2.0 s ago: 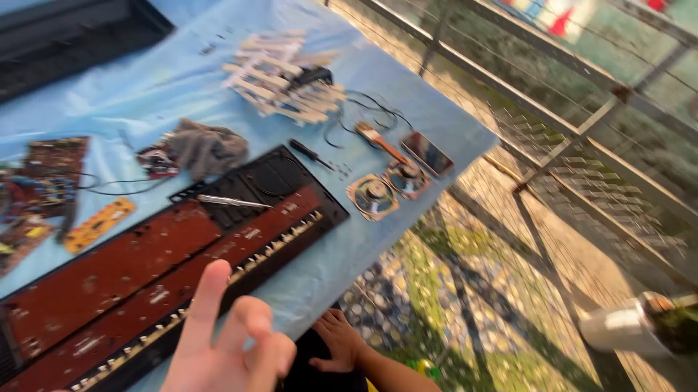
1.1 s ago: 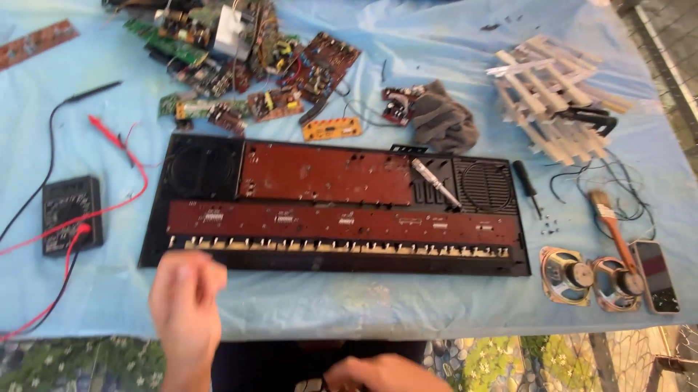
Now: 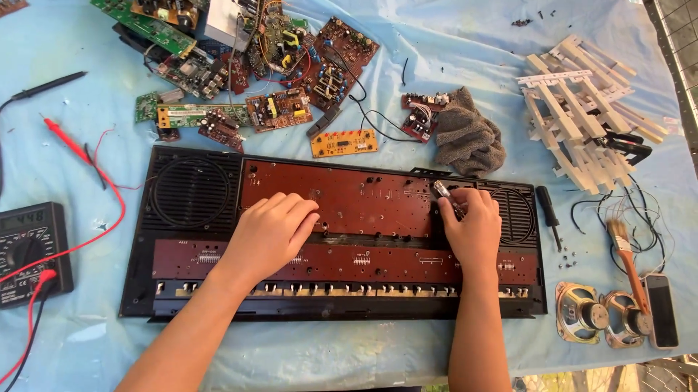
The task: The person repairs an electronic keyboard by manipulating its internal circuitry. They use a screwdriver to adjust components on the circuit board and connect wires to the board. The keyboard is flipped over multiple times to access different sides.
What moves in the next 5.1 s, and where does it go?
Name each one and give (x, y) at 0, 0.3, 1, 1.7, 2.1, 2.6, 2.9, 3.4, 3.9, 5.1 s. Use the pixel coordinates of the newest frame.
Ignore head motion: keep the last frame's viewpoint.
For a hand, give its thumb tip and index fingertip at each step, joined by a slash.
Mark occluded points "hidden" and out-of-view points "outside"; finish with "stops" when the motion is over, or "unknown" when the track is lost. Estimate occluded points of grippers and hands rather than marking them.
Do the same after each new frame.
clear-handled tester screwdriver: (448, 197) (459, 192) (450, 198) (428, 222) (425, 212) (422, 213) (426, 214) (423, 212) (420, 218) (442, 216)
left hand: (316, 216)/(316, 211) (315, 217)/(313, 215) (317, 220)/(316, 219) (317, 220)/(316, 219) (317, 221)/(314, 219) (316, 221)/(314, 220) (316, 222)/(314, 221) stops
right hand: (442, 201)/(456, 198) (456, 191)/(460, 190) (458, 197)/(484, 176) (409, 218)/(411, 212) (405, 214)/(420, 214) (408, 212)/(414, 208) (409, 215)/(416, 211) (418, 215)/(421, 209) (411, 222)/(415, 217) (430, 217)/(433, 210)

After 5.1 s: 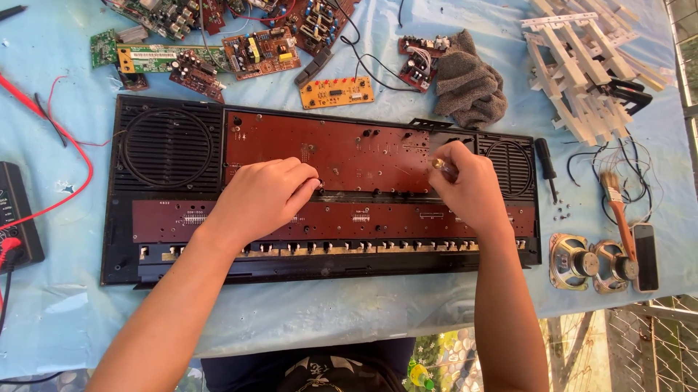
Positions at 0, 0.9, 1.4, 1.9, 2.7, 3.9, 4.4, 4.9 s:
black electronic keyboard: (329, 193) (329, 193) (329, 193) (329, 193) (347, 198) (530, 216) outside (615, 155)
clear-handled tester screwdriver: (446, 170) (430, 96) (417, 116) (464, 114) (528, 330) (474, 371) outside (582, 336)
left hand: (315, 180)/(312, 183) (315, 184)/(313, 182) (315, 183)/(313, 182) (314, 181)/(311, 181) (369, 276)/(370, 203) (523, 364)/(522, 230) outside outside/(674, 203)
right hand: (435, 171)/(437, 164) (412, 82)/(427, 97) (386, 128)/(390, 120) (441, 103)/(452, 119) (532, 315)/(530, 294) (505, 361)/(473, 322) outside/(565, 341) (606, 318)/(647, 303)

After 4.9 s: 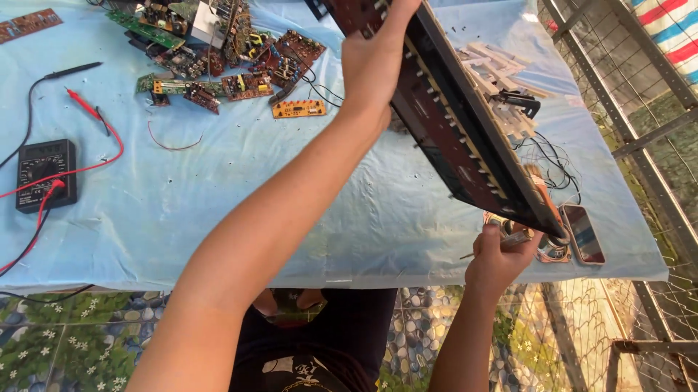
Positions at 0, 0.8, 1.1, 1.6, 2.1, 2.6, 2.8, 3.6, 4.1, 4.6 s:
black electronic keyboard: (420, 71) (304, 194) (304, 202) (301, 167) (301, 174) (302, 184) stops
clear-handled tester screwdriver: (485, 248) hidden hidden (495, 233) (458, 253) (456, 266) (385, 273) (444, 259) (400, 273) (405, 275)
left hand: outside/(396, 49) (321, 262)/(319, 217) (322, 266)/(311, 267) (347, 216)/(328, 218) (341, 205)/(346, 208) (296, 274)/(305, 263) (292, 275)/(281, 238) (210, 247)/(179, 218) (325, 249)/(317, 224) (297, 266)/(292, 223)
right hand: (497, 226)/(523, 208) (522, 260)/(533, 241) (518, 250)/(527, 228) (492, 219)/(493, 213) (455, 238)/(438, 232) (442, 255)/(431, 261) (367, 268)/(378, 239) (412, 258)/(440, 227) (368, 272)/(390, 228) (376, 279)/(401, 229)

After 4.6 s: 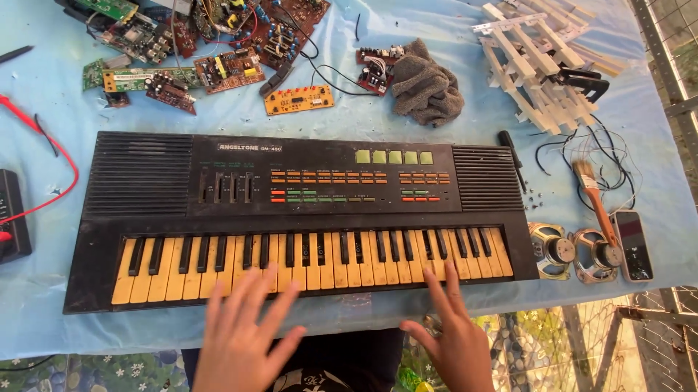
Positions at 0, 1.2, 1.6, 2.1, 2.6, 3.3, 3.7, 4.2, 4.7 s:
black electronic keyboard: (310, 218) (299, 213) (318, 208) (323, 72) (320, 91) (289, 215) (297, 204) stops
clear-handled tester screwdriver: (434, 330) (462, 356) (439, 383) hidden hidden outside outside (446, 304) (425, 313)
left hand: (305, 332)/(296, 281) (332, 287)/(336, 271) (354, 269)/(353, 263) (372, 23)/(343, 2) (412, 33)/(327, 43) (363, 125)/(329, 136) (348, 122)/(317, 136) (302, 230)/(293, 144) (297, 214)/(288, 132)
right hand: (398, 330)/(429, 271) (443, 332)/(457, 309) (421, 358)/(432, 328) (416, 353)/(422, 324) (443, 352)/(447, 326) (460, 361)/(466, 336) (466, 362)/(455, 340) (424, 300)/(432, 287) (403, 307)/(402, 284)

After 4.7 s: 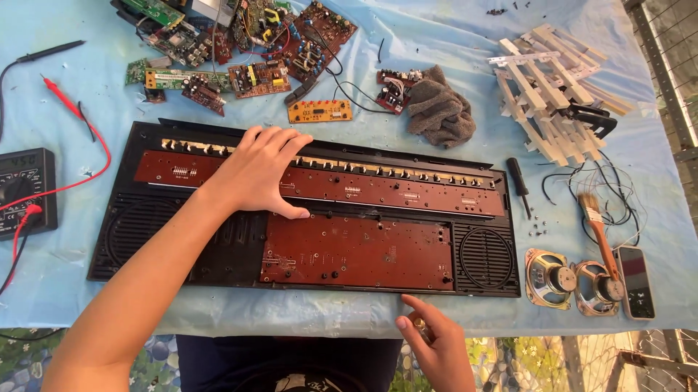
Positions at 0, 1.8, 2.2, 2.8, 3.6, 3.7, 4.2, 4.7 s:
clear-handled tester screwdriver: (422, 329) (370, 288) stops
left hand: (307, 217)/(307, 140) (298, 208)/(280, 134) (299, 207)/(284, 130) (299, 207)/(283, 131) (291, 205)/(277, 130) (290, 204)/(275, 131) (282, 203)/(271, 130) (277, 205)/(271, 130)

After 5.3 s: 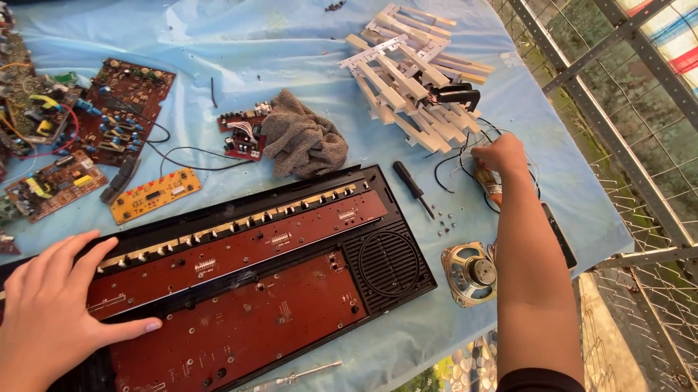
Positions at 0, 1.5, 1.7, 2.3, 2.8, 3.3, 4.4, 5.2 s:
bunch of thin light-colored wires: (474, 161) (378, 257) (379, 251) stops
short white wire: hidden hidden (385, 256) (393, 224) (262, 259) (177, 284) (169, 288) (186, 290)
right hand: (479, 155)/(487, 163) (394, 257)/(399, 241) (395, 259)/(389, 253) (400, 210)/(394, 217) (261, 232)/(255, 243) (183, 277)/(181, 273) (176, 295)/(174, 281) (196, 292)/(199, 293)

